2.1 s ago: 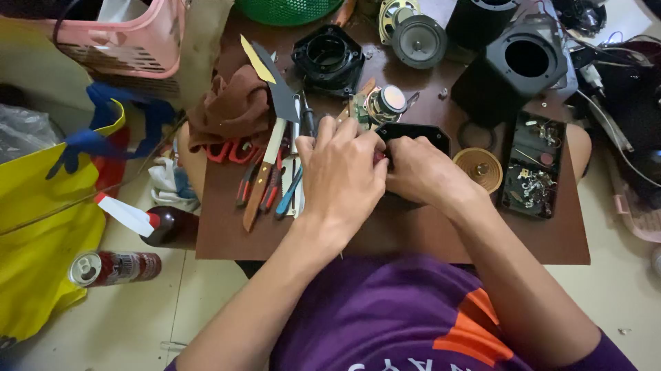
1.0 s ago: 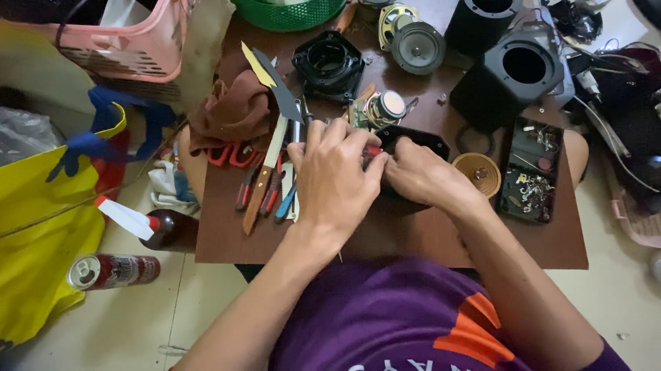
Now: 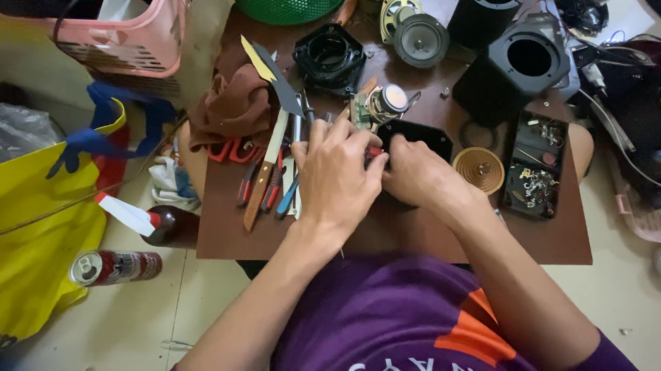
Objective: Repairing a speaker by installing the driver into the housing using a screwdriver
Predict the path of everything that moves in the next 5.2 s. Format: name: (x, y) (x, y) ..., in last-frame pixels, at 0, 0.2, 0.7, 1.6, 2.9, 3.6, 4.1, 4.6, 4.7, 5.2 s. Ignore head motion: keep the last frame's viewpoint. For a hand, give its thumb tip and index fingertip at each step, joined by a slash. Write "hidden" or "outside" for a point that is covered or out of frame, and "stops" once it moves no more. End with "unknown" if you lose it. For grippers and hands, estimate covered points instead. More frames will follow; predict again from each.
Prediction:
red-handled screwdriver: (373, 151) (371, 144) (361, 138) (383, 131) (384, 136) (383, 137) (385, 139) (384, 140) (385, 141) (385, 153)
left hand: (384, 159)/(377, 150) (385, 146)/(374, 141) (376, 139)/(362, 135) (395, 140)/(384, 135) (394, 144)/(384, 137) (396, 145)/(388, 139) (399, 149)/(391, 141) (401, 150)/(392, 142) (402, 151)/(392, 143) (396, 162)/(389, 150)
right hand: (382, 162)/(399, 163) (382, 151)/(396, 162) (391, 160)/(401, 155) (454, 158)/(454, 142) (449, 158)/(453, 141) (449, 156)/(452, 142) (449, 157)/(451, 143) (448, 159)/(450, 145) (448, 160)/(450, 145) (453, 133)/(457, 121)

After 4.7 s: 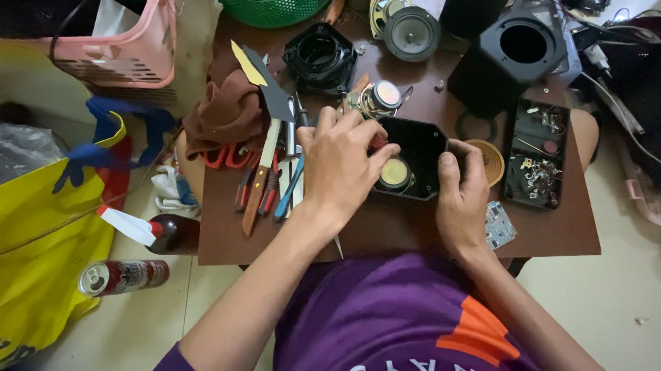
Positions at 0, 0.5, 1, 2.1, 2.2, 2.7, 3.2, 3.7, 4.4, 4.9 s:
black speaker housing with driver inside: (409, 158) (407, 158) (402, 158) (392, 164) (393, 165) (387, 172) stops
red-handled screwdriver: (378, 140) (379, 152) hidden (339, 154) (337, 153) (339, 159) (352, 174) (366, 174) stops
left hand: (395, 149)/(385, 142) (390, 161)/(383, 149) (385, 156)/(381, 152) (358, 164)/(349, 155) (358, 161)/(346, 151) (358, 164)/(345, 154) (346, 174)/(339, 185) (374, 177)/(375, 176) stops
right hand: (444, 156)/(446, 141) (445, 129)/(448, 117) (401, 164)/(406, 164) (404, 162)/(399, 165) (404, 163)/(400, 166) (409, 166)/(404, 166) (411, 153)/(411, 143) (438, 149)/(439, 135) (432, 149)/(431, 137) (430, 150)/(428, 137)

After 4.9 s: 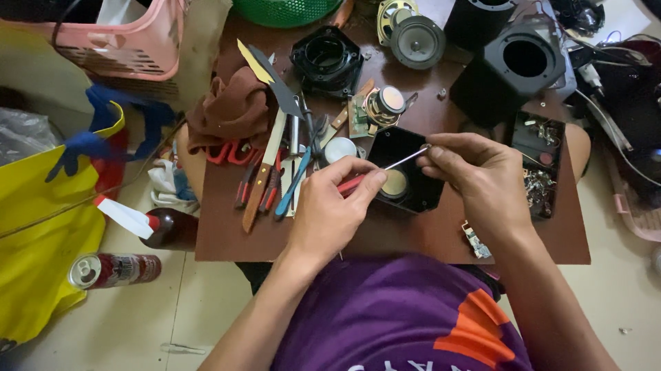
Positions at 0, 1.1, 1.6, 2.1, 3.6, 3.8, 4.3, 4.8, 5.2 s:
black speaker housing with driver inside: (405, 172) (405, 172) (405, 172) (430, 163) (403, 166) (401, 165) stops
red-handled screwdriver: (373, 173) (382, 173) (381, 155) (392, 149) hidden hidden hidden hidden hidden
left hand: (381, 177)/(381, 177) (394, 179)/(384, 169) (386, 155)/(378, 149) (393, 157)/(385, 151) (401, 156)/(379, 152) (391, 162)/(387, 153) (383, 158)/(378, 144) (377, 158)/(369, 141) (383, 161)/(375, 145)
right hand: (433, 152)/(431, 139) (434, 142)/(443, 120) (476, 154)/(479, 139) (398, 235)/(449, 148) (387, 214)/(416, 127) (392, 215)/(417, 128) (387, 212)/(414, 121) (390, 215)/(411, 123) (392, 216)/(410, 125)

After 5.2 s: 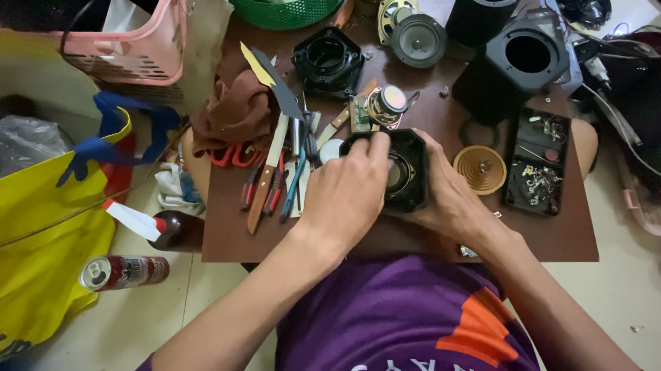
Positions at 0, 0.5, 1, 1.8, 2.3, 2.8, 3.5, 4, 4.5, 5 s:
black speaker housing with driver inside: (393, 171) (394, 170) (392, 168) (388, 175) (388, 166) (396, 144) (398, 155) (399, 153) (392, 159) (390, 163)
left hand: (383, 163)/(376, 147) (382, 161)/(389, 149) (374, 170)/(383, 162) (383, 160)/(360, 170) (384, 165)/(360, 160) (369, 156)/(359, 154) (360, 156)/(363, 148) (365, 153)/(350, 140) (372, 169)/(361, 158) (356, 174)/(359, 169)
right hand: (395, 217)/(411, 127) (390, 217)/(412, 125) (393, 219)/(410, 127) (398, 220)/(407, 128) (400, 217)/(405, 124) (426, 168)/(432, 119) (414, 187)/(429, 107) (421, 184)/(426, 107) (411, 192)/(413, 108) (410, 202)/(407, 114)

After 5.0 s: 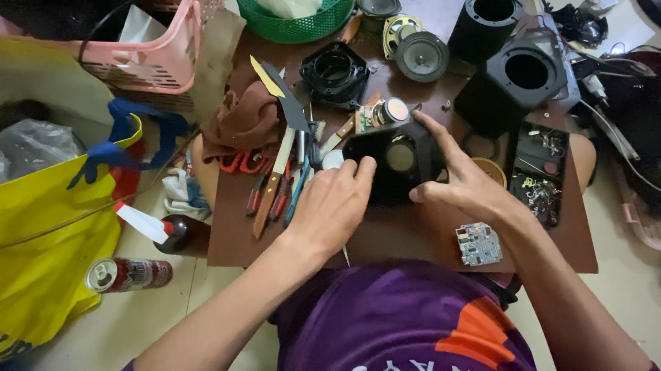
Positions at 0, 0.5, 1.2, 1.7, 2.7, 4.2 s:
black speaker housing with driver inside: (393, 163) (408, 145) (408, 153) (406, 159) (407, 159) (410, 156)
red-handled screwdriver: hidden hidden hidden hidden (375, 182) (345, 120)
left hand: (359, 174)/(362, 169) (383, 164)/(371, 151) (388, 166)/(371, 165) (379, 168)/(371, 157) (399, 178)/(382, 180) (399, 170)/(360, 130)
right hand: (412, 202)/(410, 116) (424, 177)/(420, 95) (439, 180)/(431, 115) (429, 187)/(424, 117) (441, 169)/(421, 136) (428, 164)/(424, 172)

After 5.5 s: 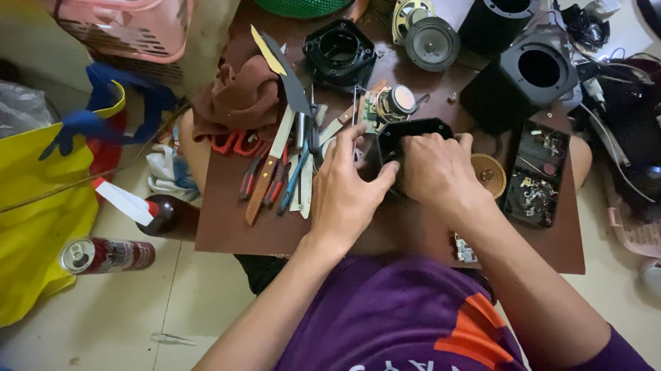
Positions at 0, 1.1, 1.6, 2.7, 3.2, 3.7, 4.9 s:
black speaker housing with driver inside: (409, 157) (420, 161) (419, 164) (418, 166) (418, 161) (425, 159) (425, 159)
red-handled screwdriver: (354, 115) (351, 138) (354, 134) (352, 138) (348, 147) (345, 153) (422, 173)
small blue-grey circuit board: (466, 248) (480, 246) (480, 205) (479, 212) stops
tiny metal screw: hidden hidden hidden hidden hidden (522, 160) (471, 156)
left hand: (396, 168)/(365, 128) (393, 171)/(357, 147) (389, 175)/(359, 150) (390, 178)/(358, 152) (386, 173)/(356, 149) (350, 165)/(344, 142) (426, 180)/(418, 167)
right hand: (419, 164)/(412, 165) (461, 238)/(440, 197) (444, 236)/(463, 244) (523, 202)/(540, 207) (541, 187)/(557, 198) (529, 164)/(530, 153) (500, 161)/(487, 154)

